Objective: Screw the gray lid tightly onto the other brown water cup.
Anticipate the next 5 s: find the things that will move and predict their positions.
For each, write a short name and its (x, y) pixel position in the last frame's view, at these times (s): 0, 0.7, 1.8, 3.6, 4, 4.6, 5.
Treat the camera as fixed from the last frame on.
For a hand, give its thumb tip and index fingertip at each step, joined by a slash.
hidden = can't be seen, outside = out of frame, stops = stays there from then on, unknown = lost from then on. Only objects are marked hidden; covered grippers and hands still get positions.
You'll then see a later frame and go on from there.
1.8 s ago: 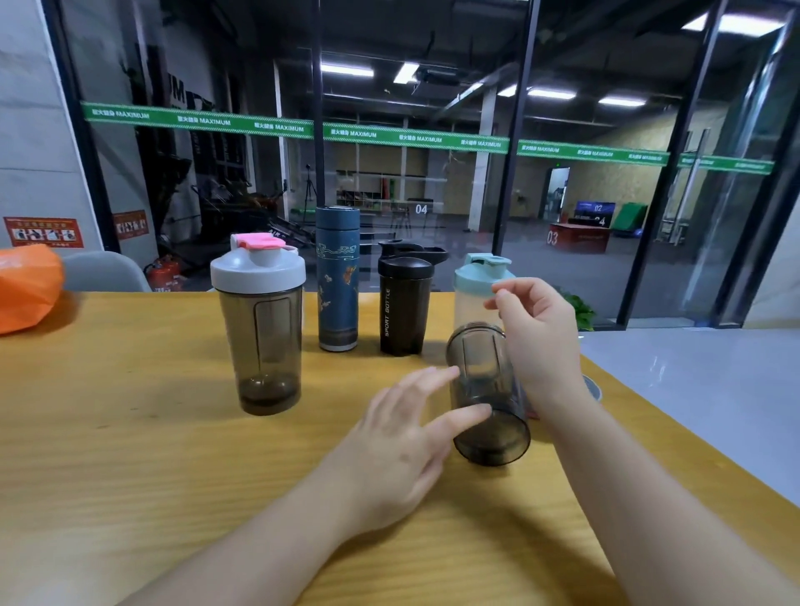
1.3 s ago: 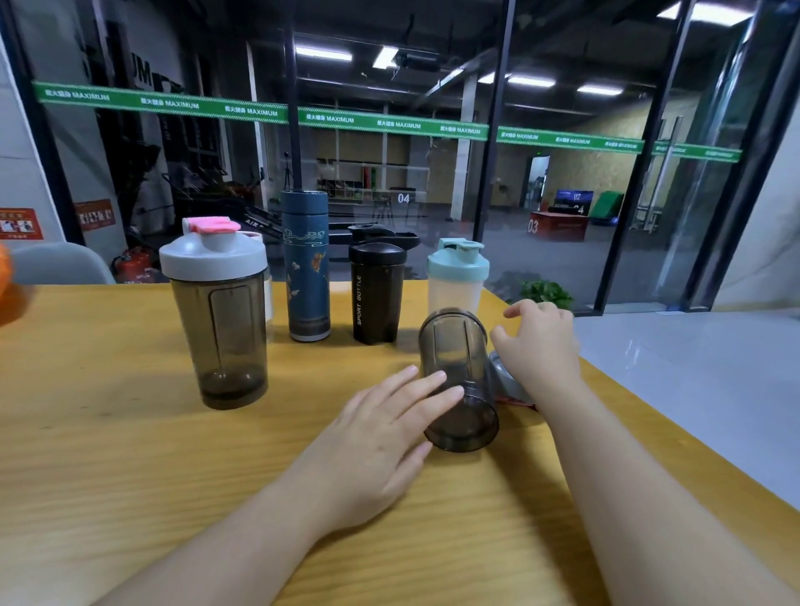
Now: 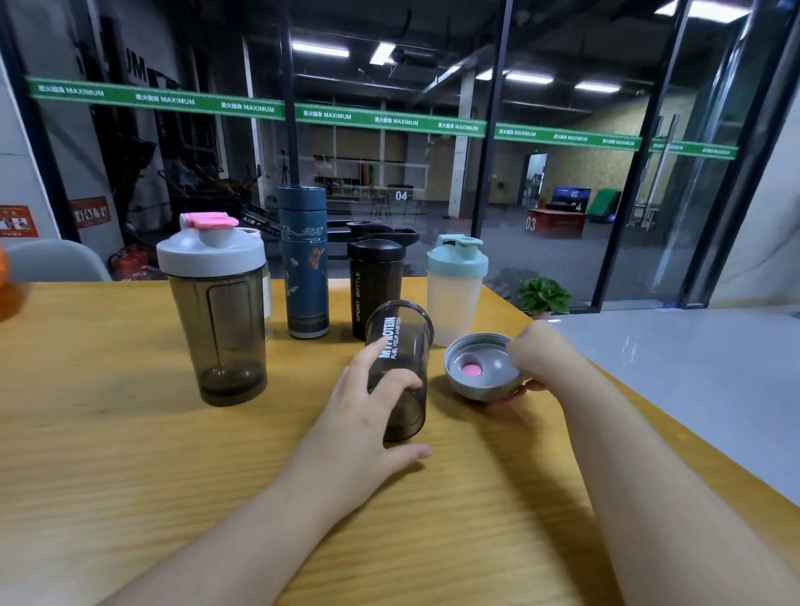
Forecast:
brown translucent shaker cup body: (398, 371) (353, 329) (328, 345) (332, 352) (329, 365) (327, 349) (374, 328)
gray lid with pink flip cap: (482, 366) (458, 341) (299, 276) hidden hidden (218, 247) (327, 205)
left hand: (437, 448)/(426, 381) (346, 376)/(308, 325) (227, 343)/(257, 327) (267, 326)/(293, 343) (266, 340)/(289, 357) (262, 331)/(296, 353) (299, 340)/(341, 354)
right hand: (523, 360)/(519, 361) (501, 358)/(487, 348) (466, 284)/(453, 291) unknown

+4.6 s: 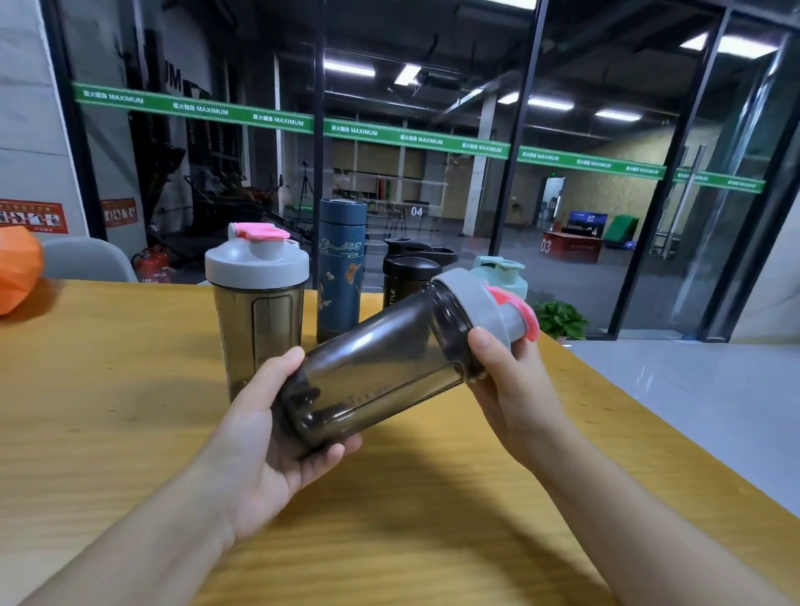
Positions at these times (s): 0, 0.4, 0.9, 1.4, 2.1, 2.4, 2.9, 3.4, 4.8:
brown translucent shaker cup body: (372, 372) (425, 353) (439, 410) (412, 408) (416, 387) (417, 393) (415, 393) (408, 408) (408, 380)
gray lid with pink flip cap: (482, 312) (502, 253) (377, 309) (331, 354) (312, 349) (317, 352) (323, 333) (314, 335) (307, 341)
left hand: (310, 350)/(341, 375) (352, 364)/(388, 379) (367, 426)/(319, 309) (382, 406)/(353, 316) (372, 398)/(347, 330) (355, 404)/(355, 349) (346, 381)/(352, 329) (334, 361)/(340, 321) (324, 355)/(339, 349)
right hand: (463, 328)/(471, 289) (431, 341)/(421, 308) (393, 416)/(424, 318) (362, 469)/(386, 333) (387, 451)/(394, 328) (388, 461)/(392, 347) (387, 446)/(398, 348) (382, 449)/(386, 364) (378, 440)/(408, 327)

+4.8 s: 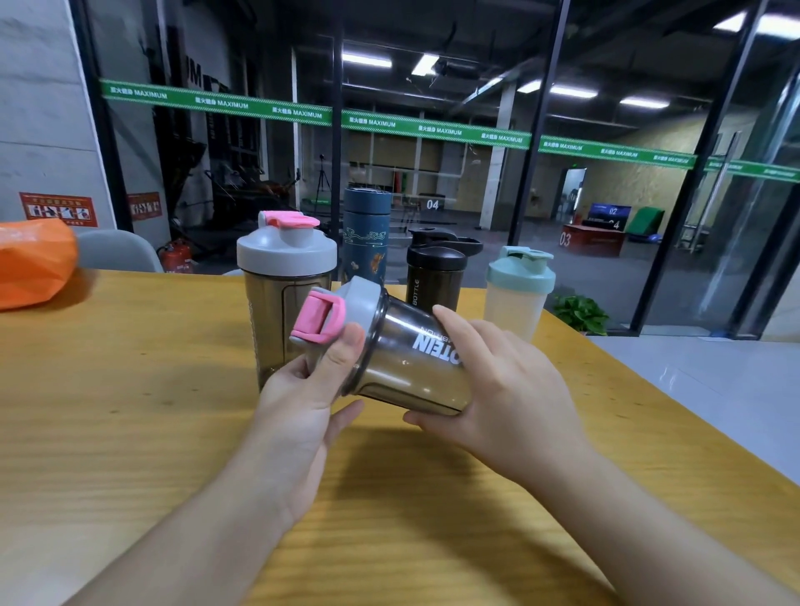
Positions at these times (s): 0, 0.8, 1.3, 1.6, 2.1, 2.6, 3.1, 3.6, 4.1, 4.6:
brown translucent shaker cup body: (438, 369) (441, 394) (432, 371) (434, 375) (435, 400) (427, 379) (425, 381) (433, 421) (435, 366) (430, 376)
gray lid with pink flip cap: (341, 327) (363, 316) (341, 328) (346, 330) (364, 308) (350, 299) (345, 315) (358, 307) (353, 304) (345, 309)
left hand: (360, 341)/(370, 336) (383, 364)/(379, 317) (366, 353)/(361, 333) (381, 341)/(360, 336) (372, 366)/(377, 306) (368, 333)/(369, 296) (381, 354)/(378, 321) (373, 350)/(389, 302) (381, 368)/(375, 311) (371, 345)/(365, 315)
right hand: (408, 428)/(438, 316) (421, 429)/(420, 340) (404, 425)/(439, 319) (402, 433)/(430, 322) (423, 431)/(409, 353) (385, 431)/(409, 327) (388, 440)/(412, 328) (419, 428)/(399, 376) (396, 427)/(425, 311) (386, 433)/(415, 322)

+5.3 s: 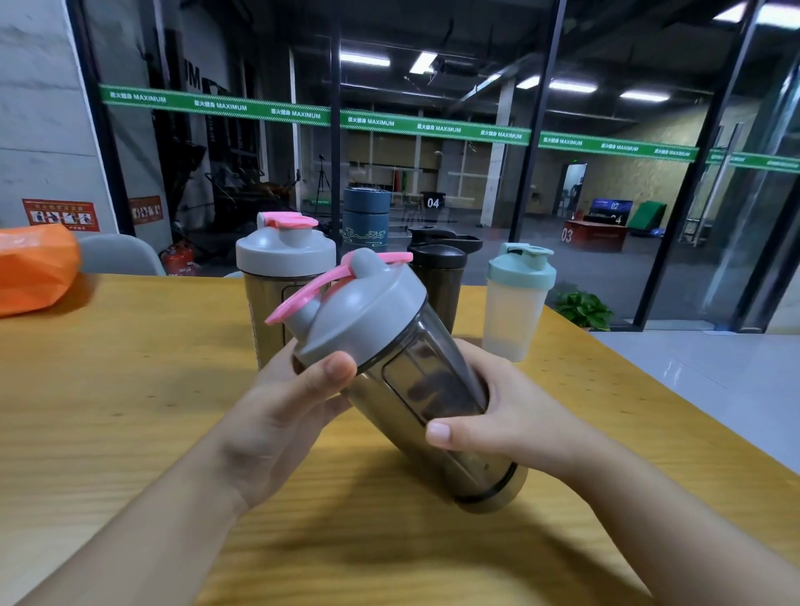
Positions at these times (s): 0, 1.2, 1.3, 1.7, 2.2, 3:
brown translucent shaker cup body: (438, 412) (427, 377) (430, 382) (434, 393) (446, 384) (436, 368)
gray lid with pink flip cap: (358, 310) (347, 314) (349, 315) (350, 311) (369, 316) (433, 270)
left hand: (368, 369)/(382, 316) (379, 348)/(356, 295) (381, 350)/(358, 295) (380, 362)/(359, 290) (403, 381)/(361, 284) (408, 392)/(388, 309)
right hand: (418, 429)/(400, 357) (393, 441)/(416, 322) (399, 438)/(413, 332) (404, 440)/(409, 334) (416, 439)/(433, 320) (441, 372)/(438, 336)

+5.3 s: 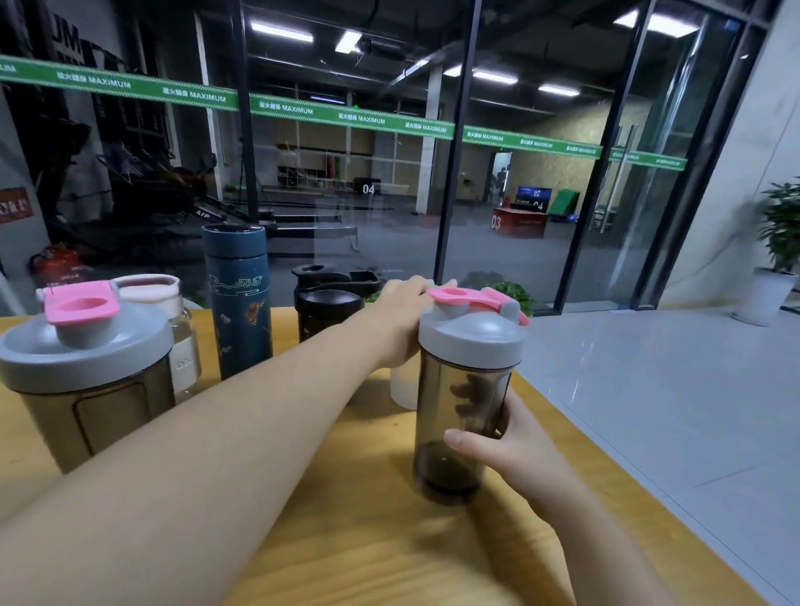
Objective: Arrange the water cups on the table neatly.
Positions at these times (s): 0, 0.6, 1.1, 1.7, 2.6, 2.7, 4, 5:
brown translucent shaker cup body: (458, 425) (502, 433) (511, 449) (512, 456) (519, 464) (519, 471) (494, 504) (494, 504)
gray lid with pink flip cap: (472, 330) (514, 336) (520, 345) (524, 349) (532, 358) (533, 360) (529, 373) (529, 373)
frosted shaker with teal lid: (408, 362) (426, 364) (405, 374) (407, 367) (340, 407) (321, 425) (273, 500) (264, 494)
left hand: (418, 321)/(436, 305) (452, 341)/(433, 301) (415, 354)/(388, 308) (419, 348)/(388, 298) (335, 329)/(321, 276) (315, 347)/(303, 294) (283, 419)/(258, 332) (88, 338)/(94, 265)
right hand: (445, 440)/(458, 380) (487, 446)/(496, 387) (508, 468)/(491, 399) (514, 477)/(491, 399) (532, 491)/(493, 409) (535, 496)/(492, 411) (547, 370)/(580, 290) (226, 274)/(226, 196)

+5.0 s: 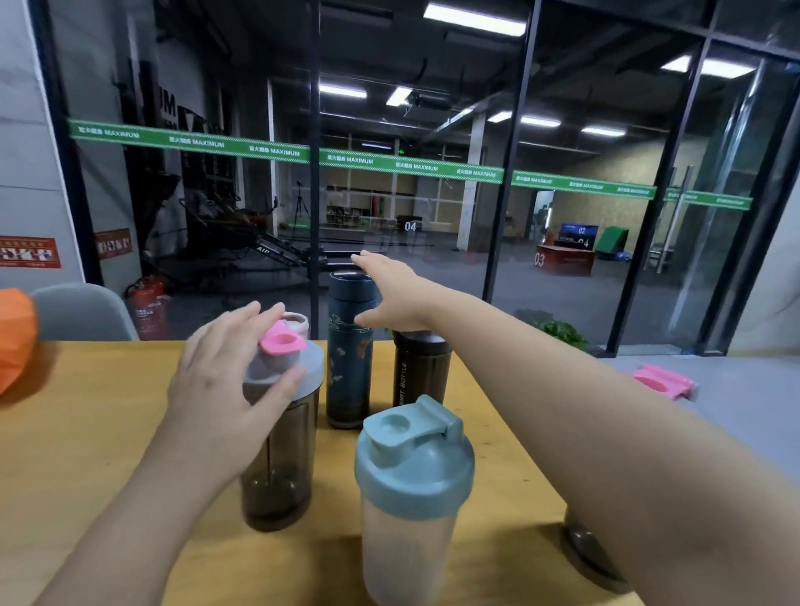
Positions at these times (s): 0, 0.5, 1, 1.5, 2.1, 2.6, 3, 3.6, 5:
blue patterned thermos: (350, 350) (351, 350) (373, 347) (484, 386) (520, 373) (518, 365) (524, 368) (530, 372) (554, 402)
brown shaker with gray and pink lid: (280, 429) (280, 429) (280, 429) (282, 428) (317, 429) (320, 425) (320, 424) (333, 416) (477, 387)
left hand: (299, 366)/(287, 310) (306, 375)/(309, 334) (309, 399)/(305, 332) (308, 404)/(280, 322) (339, 414)/(319, 333) (343, 411)/(318, 325) (342, 412)/(316, 326) (362, 390)/(341, 316) (478, 398)/(454, 286)
right hand: (355, 316)/(354, 252) (343, 313)/(347, 260) (363, 304)/(372, 255) (468, 317)/(462, 282) (510, 316)/(517, 288) (512, 311)/(516, 289) (521, 312)/(517, 291) (534, 321)/(525, 290) (488, 397)/(436, 282)

